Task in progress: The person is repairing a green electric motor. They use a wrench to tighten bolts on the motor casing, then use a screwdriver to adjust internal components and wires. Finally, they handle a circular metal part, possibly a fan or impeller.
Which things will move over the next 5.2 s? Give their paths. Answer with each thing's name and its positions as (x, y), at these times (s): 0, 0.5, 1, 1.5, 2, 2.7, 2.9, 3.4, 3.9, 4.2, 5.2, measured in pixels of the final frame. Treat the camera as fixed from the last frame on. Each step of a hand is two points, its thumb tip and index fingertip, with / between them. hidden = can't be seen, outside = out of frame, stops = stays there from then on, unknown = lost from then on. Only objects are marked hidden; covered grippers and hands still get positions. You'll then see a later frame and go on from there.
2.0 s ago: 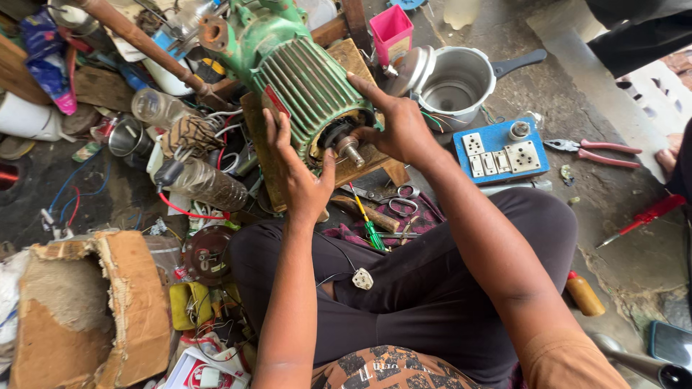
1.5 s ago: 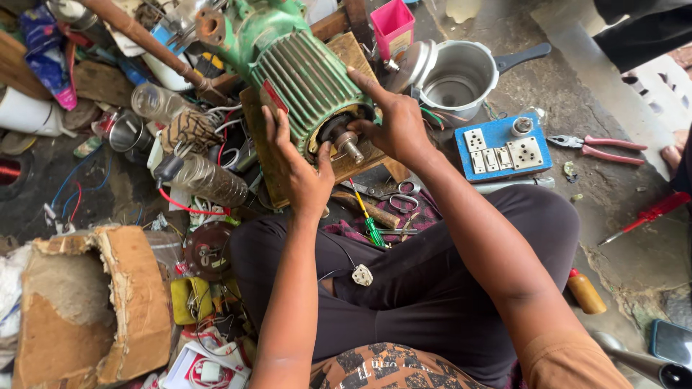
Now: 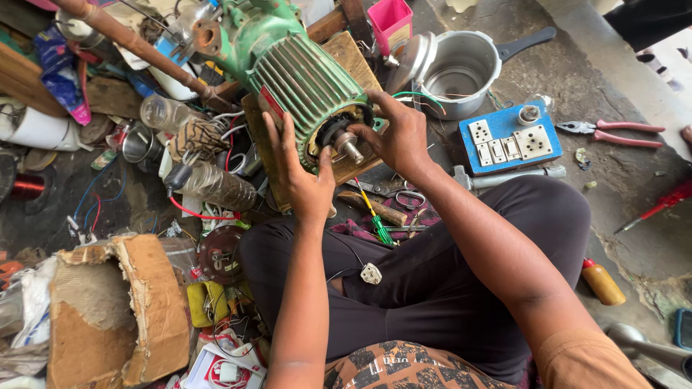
left hand: (328, 146)/(285, 113) (326, 145)/(284, 115) (325, 144)/(282, 116) (328, 145)/(285, 117) (325, 143)/(281, 115) (334, 151)/(275, 127) (334, 150)/(275, 127) (328, 152)/(276, 125) (325, 155)/(274, 129) (319, 203)/(284, 190) (271, 169)/(265, 174)
right hand: (351, 128)/(369, 91) (348, 127)/(367, 93) (350, 126)/(365, 92) (355, 128)/(368, 95) (353, 125)/(368, 94) (377, 136)/(378, 115) (374, 142)/(377, 134) (360, 170)/(369, 117) (360, 172)/(365, 119) (371, 169)/(373, 132) (389, 234)/(380, 212)

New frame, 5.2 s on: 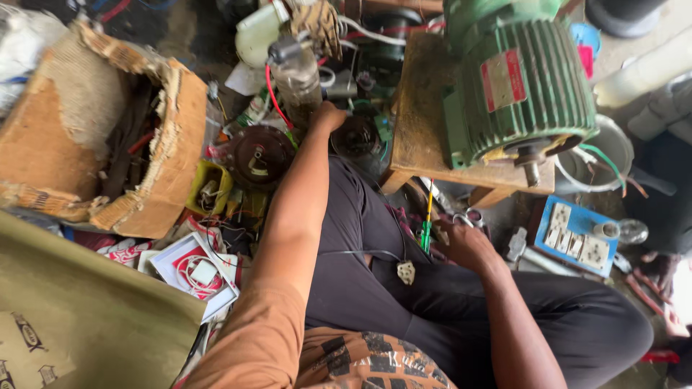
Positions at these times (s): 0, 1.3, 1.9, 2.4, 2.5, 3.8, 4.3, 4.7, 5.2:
round metal motor end cover with green rim: (356, 137) (360, 144) (348, 164) (328, 156) (332, 161) (434, 250) (489, 254) (489, 254) (467, 252)
left hand: (346, 107)/(334, 107) (362, 143)/(361, 137) (350, 169)/(341, 151) (287, 154)/(300, 151) (289, 157)/(303, 160) (424, 268)/(417, 224) (477, 262)/(473, 230) (464, 261)/(459, 235) (451, 262)/(448, 239)
right hand: (434, 244)/(434, 220) (390, 149)/(357, 147) (375, 152)/(353, 141) (378, 137)/(358, 133) (378, 126)/(360, 126) (420, 270)/(435, 236) (485, 273)/(498, 246) (502, 271)/(515, 242) (466, 271)/(478, 243)

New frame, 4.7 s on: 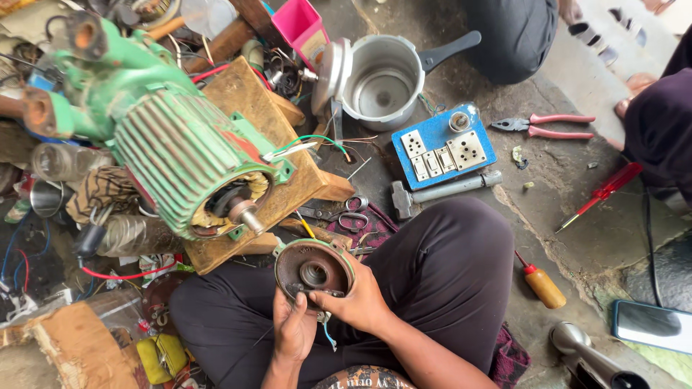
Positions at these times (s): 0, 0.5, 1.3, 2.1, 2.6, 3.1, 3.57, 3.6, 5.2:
round metal motor end cover with green rim: (314, 272) (308, 277) (297, 255) (298, 264) (293, 266) (299, 264) (303, 259) (303, 258) (310, 251)
left hand: (304, 292)/(298, 264) (299, 299)/(294, 274) (292, 281)/(286, 255) (290, 291)/(279, 258) (286, 297)/(270, 260) (283, 297)/(277, 260) (279, 287)/(282, 252) (279, 286)/(282, 252) unknown
right hand: (309, 296)/(315, 252) (307, 302)/(311, 261) (308, 268)/(306, 250) (307, 277)/(304, 250) (306, 278)/(300, 245) (317, 274)/(311, 235) (322, 270)/(320, 230) (324, 270)/(322, 229) (305, 258)/(295, 222)

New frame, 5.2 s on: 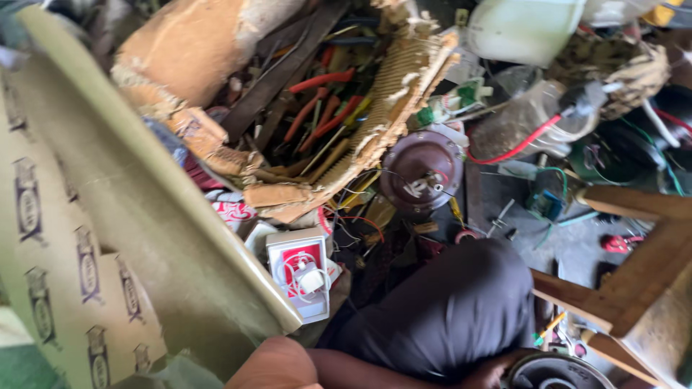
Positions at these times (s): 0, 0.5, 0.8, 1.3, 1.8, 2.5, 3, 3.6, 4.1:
round metal motor end cover with green rim: (557, 378) outside (561, 387) (520, 303) (675, 375) (510, 342) (524, 344) (551, 368) (570, 381)
right hand: (546, 374)/(579, 345) outside outside/(564, 374) (591, 381)/(598, 364) (512, 303)/(523, 293) outside outside/(635, 383) outside outside/(641, 382)

